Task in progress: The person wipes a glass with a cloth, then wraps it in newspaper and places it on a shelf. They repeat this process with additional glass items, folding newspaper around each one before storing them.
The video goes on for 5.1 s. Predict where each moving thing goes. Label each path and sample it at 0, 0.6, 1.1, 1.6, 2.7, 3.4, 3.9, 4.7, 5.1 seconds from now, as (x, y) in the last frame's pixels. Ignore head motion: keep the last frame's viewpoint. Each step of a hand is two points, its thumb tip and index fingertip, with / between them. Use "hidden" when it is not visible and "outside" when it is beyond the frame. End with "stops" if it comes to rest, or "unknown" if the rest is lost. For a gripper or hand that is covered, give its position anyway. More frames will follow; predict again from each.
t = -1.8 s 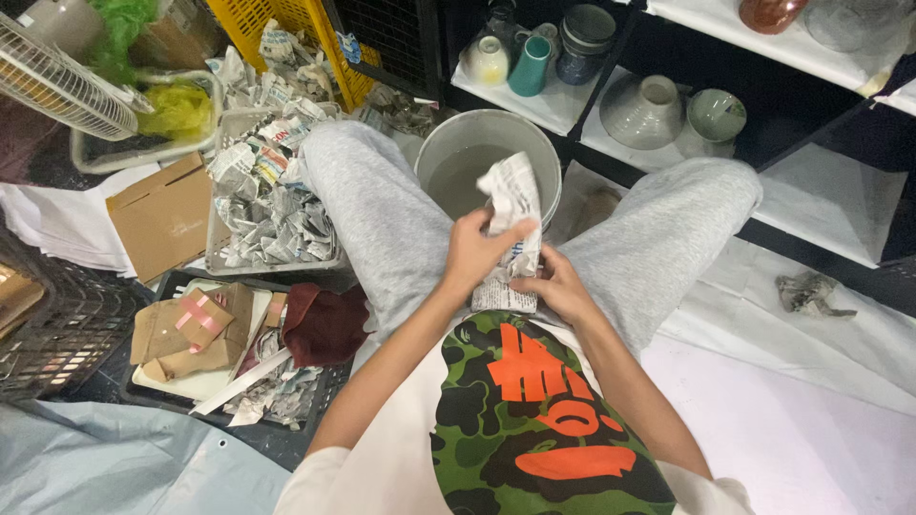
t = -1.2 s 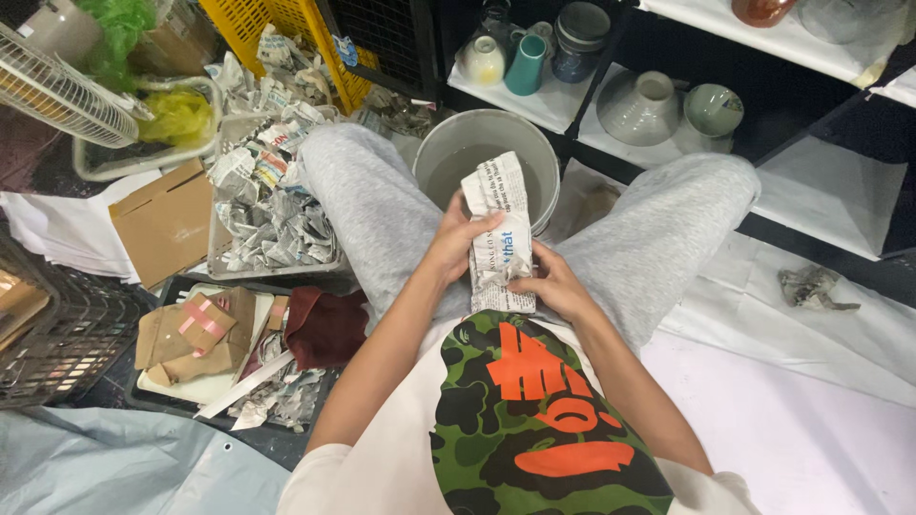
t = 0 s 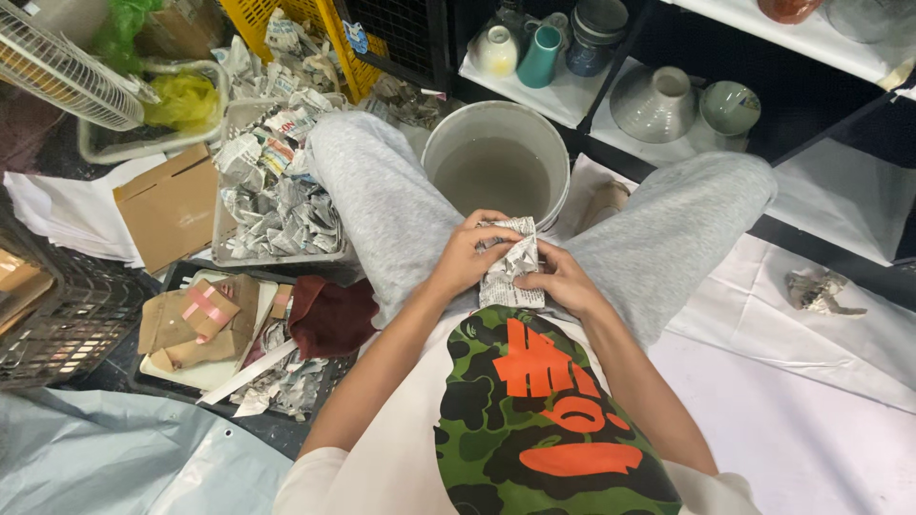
newspaper-wrapped glass bundle: (510, 265) (520, 256) (602, 246) (668, 301) (778, 242) (757, 185) (759, 181) hidden hidden
left hand: (509, 249)/(520, 235) (515, 243)/(515, 221) (604, 207)/(599, 207) (681, 266)/(679, 260) (714, 256)/(720, 253) (707, 286)/(706, 274) (693, 307)/(693, 294) (561, 142)/(568, 140) (472, 127)/(474, 117)
right hand: (518, 283)/(511, 249) (531, 235)/(532, 232) (628, 252)/(599, 235) (654, 304)/(610, 296) (787, 250)/(787, 241) (769, 178)/(769, 181) (756, 175)/(753, 174) (678, 123)/(660, 132) outside

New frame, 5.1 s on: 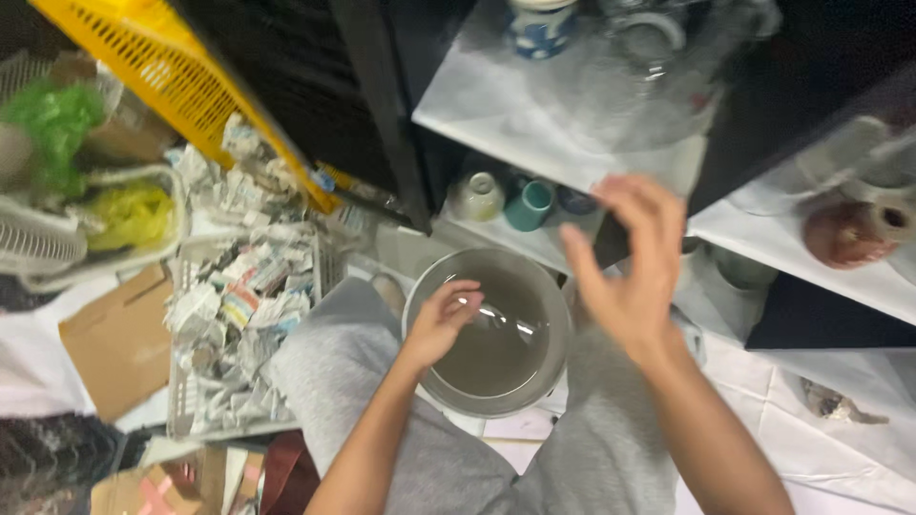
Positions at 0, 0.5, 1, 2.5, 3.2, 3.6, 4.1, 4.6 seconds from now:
newspaper sheet with blue print: hidden (277, 324) (300, 318) (501, 281) (502, 296) (483, 296) (496, 306) (418, 280)
left hand: (475, 304)/(476, 285) (269, 333)/(250, 319) (296, 331)/(294, 323) (475, 284)/(473, 259) (478, 289)/(481, 274) (448, 269)/(441, 241) (471, 284)/(465, 247) (383, 271)/(366, 237)
right hand: (575, 238)/(601, 205) (531, 382)/(527, 353) (516, 373)/(513, 346) (560, 301)/(555, 287) (544, 320)/(541, 285) (538, 331)/(525, 309) (525, 338)/(521, 288) (512, 317)/(502, 307)

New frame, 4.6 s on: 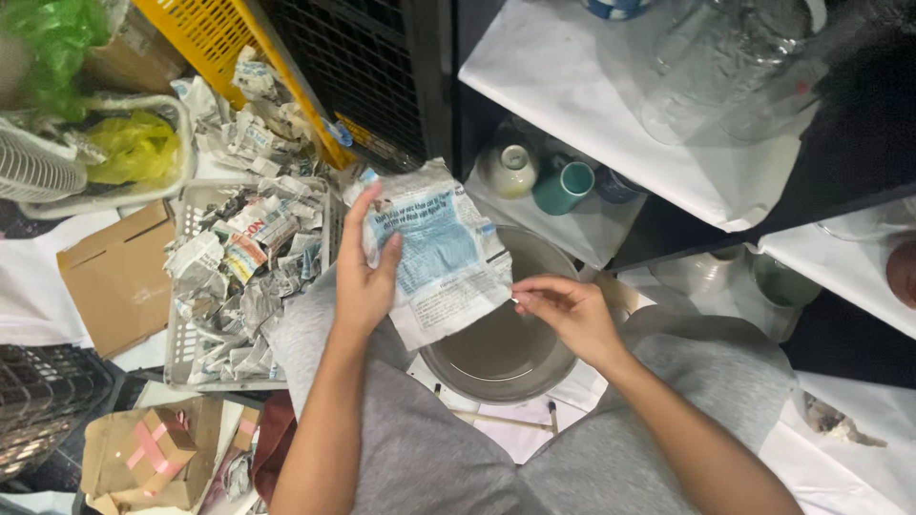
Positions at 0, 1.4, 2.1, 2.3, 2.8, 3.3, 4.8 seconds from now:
newspaper sheet with blue print: (434, 253) (528, 246) (485, 206) (481, 242) (434, 220) (495, 336) (565, 372)
small clear glass: hidden hidden hidden hidden (534, 289) (552, 356) (554, 432)
left hand: (396, 240)/(382, 201) (490, 281)/(521, 266) (508, 272)/(499, 244) (494, 262)/(467, 212) (456, 255)/(459, 238) (473, 324)/(506, 323) (519, 435)/(526, 395)
right hand: (526, 300)/(516, 289) outside outside outside (585, 288)/(601, 253) (569, 371)/(562, 347) (594, 417)/(579, 400)

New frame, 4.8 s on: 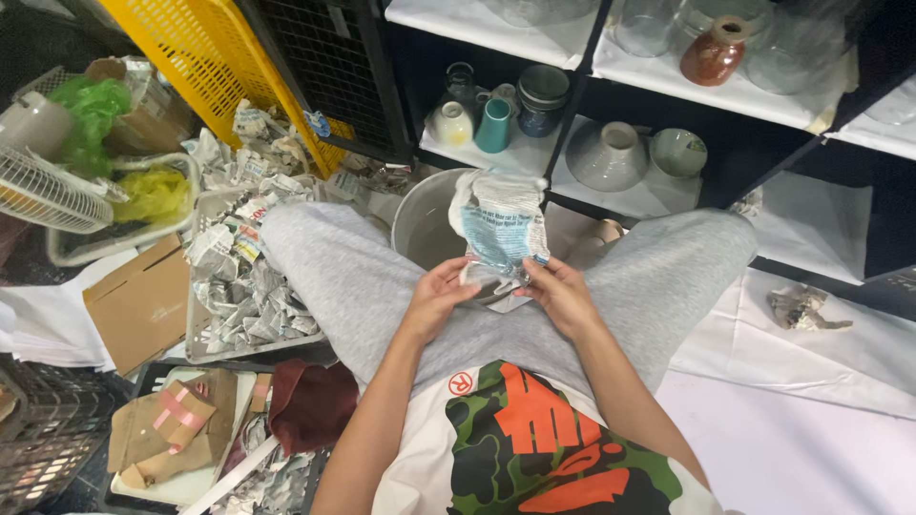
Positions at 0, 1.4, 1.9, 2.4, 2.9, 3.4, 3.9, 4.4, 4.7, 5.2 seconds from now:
newspaper sheet with blue print: (501, 229) (489, 233) (487, 254) (489, 263) (480, 272) (487, 266) (486, 261) (493, 263) (501, 267) (501, 273)
left hand: (472, 286)/(476, 259) (462, 269)/(448, 254) (465, 280)/(460, 263) (473, 288)/(488, 269) (466, 281)/(479, 276) (499, 293)/(490, 267) (478, 274)/(482, 271) (469, 269)/(474, 262) (476, 276)/(474, 274) (494, 291)/(493, 278)
right hand: (532, 261)/(521, 257) (515, 271)/(516, 267) (515, 273)/(511, 271) (522, 277)/(519, 280) (496, 310)/(498, 272) (513, 279)/(511, 271) (498, 303)/(499, 271) (518, 274)/(516, 266) (525, 267)/(520, 260) (519, 269)/(508, 271)

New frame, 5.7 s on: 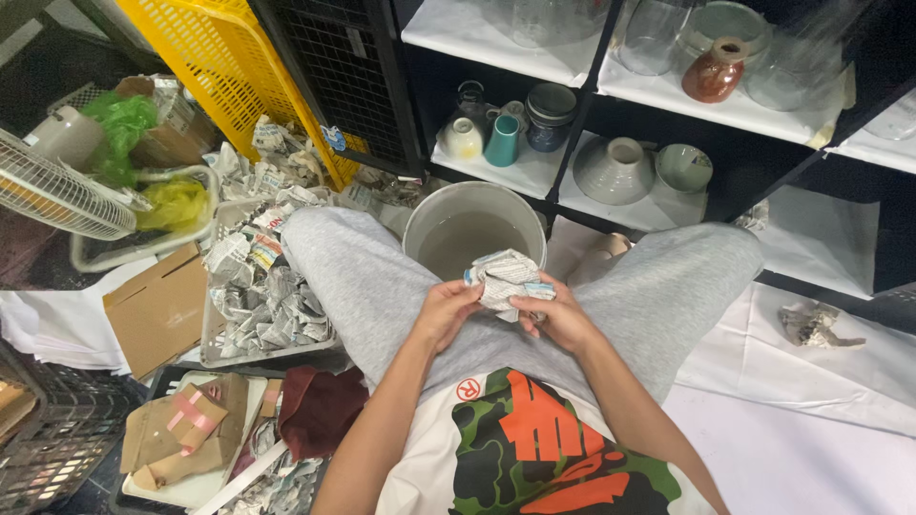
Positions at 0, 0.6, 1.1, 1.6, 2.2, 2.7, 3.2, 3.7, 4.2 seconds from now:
newspaper sheet with blue print: (508, 283) (511, 297) (515, 289) (514, 297) (499, 293) (505, 288) (508, 286) (500, 290) (490, 298)
left hand: (478, 288)/(486, 283) (479, 302)/(476, 295) (496, 299)/(485, 278) (513, 322)/(504, 305) (497, 300)/(493, 280) (474, 279)/(477, 265) (469, 278)/(471, 272) (487, 291)/(474, 286) (486, 294)/(485, 292)
right hand: (513, 302)/(510, 280) (513, 299)/(512, 287) (527, 286)/(534, 284) (530, 285)/(523, 291) (514, 286)/(508, 282) (517, 289)/(514, 275) (526, 279)/(519, 276) (517, 285)/(519, 285) (508, 293)/(501, 286)

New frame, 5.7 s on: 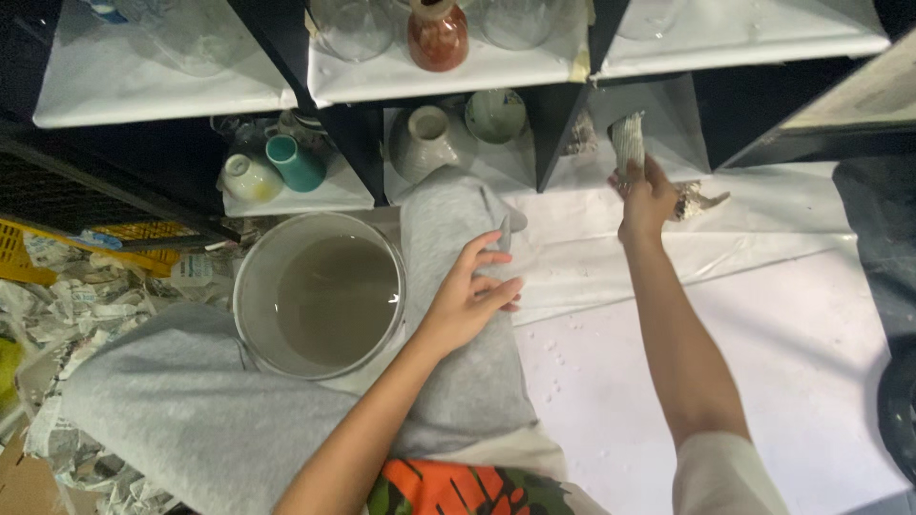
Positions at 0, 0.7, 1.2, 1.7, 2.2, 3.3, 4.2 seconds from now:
newspaper sheet with blue print: (628, 146) hidden hidden hidden hidden (588, 142) (588, 142)
small black-and-white newspaper piece: hidden hidden hidden (226, 450) (226, 445) (342, 337) (314, 359)
left hand: (514, 288)/(498, 238) (387, 324)/(391, 306) (200, 488)/(198, 478) (254, 443)/(241, 436) (248, 427)/(245, 434) (283, 378)/(276, 324) (319, 337)/(336, 330)
right hand: (632, 161)/(639, 151) (621, 120)/(632, 113) (466, 243)/(464, 243) outside outside (399, 309)/(387, 304) (377, 348)/(373, 346)

